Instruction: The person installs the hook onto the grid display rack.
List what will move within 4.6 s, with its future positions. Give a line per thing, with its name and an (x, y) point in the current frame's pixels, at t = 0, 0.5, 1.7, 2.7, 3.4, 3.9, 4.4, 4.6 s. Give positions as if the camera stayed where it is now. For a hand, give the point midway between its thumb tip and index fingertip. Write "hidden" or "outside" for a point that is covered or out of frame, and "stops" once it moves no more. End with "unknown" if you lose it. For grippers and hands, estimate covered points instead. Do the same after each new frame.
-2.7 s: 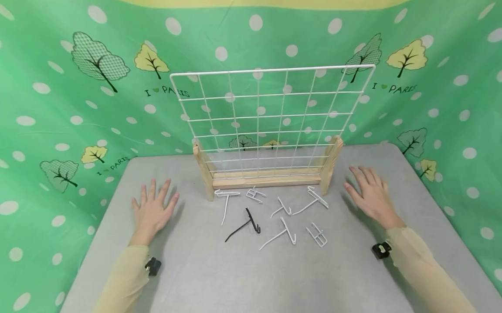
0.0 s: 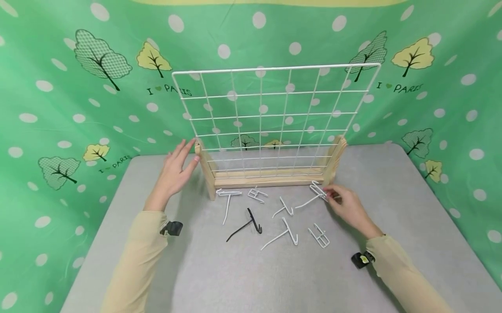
long white wire hook: (316, 196) (319, 188) (332, 174) (343, 154) (355, 139) (366, 125) (370, 113) (370, 107)
right hand: (324, 196) (329, 190) (340, 175) (350, 155) (362, 141) (372, 127) (375, 113) (374, 108)

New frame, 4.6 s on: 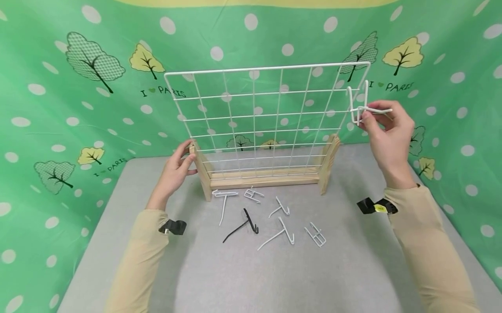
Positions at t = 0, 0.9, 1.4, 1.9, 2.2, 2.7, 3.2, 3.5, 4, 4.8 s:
long white wire hook: (362, 106) (356, 101) (352, 108) (348, 109) (344, 109) stops
right hand: (365, 107) (355, 102) (351, 112) (346, 116) (346, 123) (339, 140) (336, 151) (329, 164) (327, 172) (318, 193)

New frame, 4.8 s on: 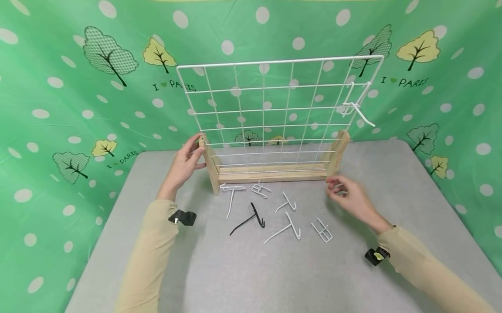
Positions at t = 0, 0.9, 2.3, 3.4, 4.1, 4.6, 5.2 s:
short white wire hook: (322, 230) (322, 230) (319, 224) (320, 209) (317, 202) (311, 196) (307, 185)
right hand: (326, 189) (322, 216) (320, 222) (321, 207) (319, 199) (315, 193) (310, 181)

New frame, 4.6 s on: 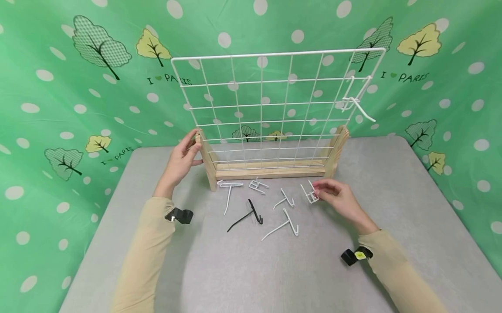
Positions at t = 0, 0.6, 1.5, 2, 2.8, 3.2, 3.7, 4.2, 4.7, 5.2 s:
short white wire hook: (310, 193) (306, 182) (308, 168) (308, 160) stops
right hand: (313, 190) (309, 178) (313, 165) (312, 158) (312, 151) (310, 154) (310, 156) (313, 164) (310, 174) (303, 180)

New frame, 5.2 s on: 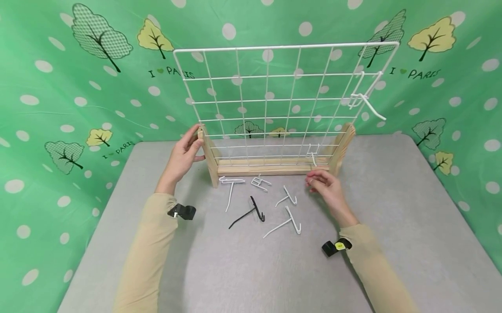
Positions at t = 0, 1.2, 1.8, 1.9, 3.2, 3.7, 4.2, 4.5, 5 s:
right hand: (307, 178) (279, 203) (273, 211) (272, 212) (275, 230) (275, 228) (277, 217) (278, 213) (280, 211)

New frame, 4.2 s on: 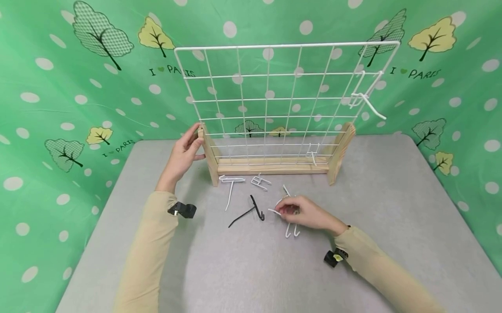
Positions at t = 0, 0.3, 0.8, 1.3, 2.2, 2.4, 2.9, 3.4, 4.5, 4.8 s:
long white wire hook: (289, 222) (284, 219) (282, 216) (278, 206) (285, 189) (287, 182) (292, 174) (295, 164) (305, 144) (309, 137)
right hand: (276, 216) (277, 212) (280, 210) (284, 203) (300, 189) (303, 185) (309, 175) (313, 164) (326, 144) (330, 138)

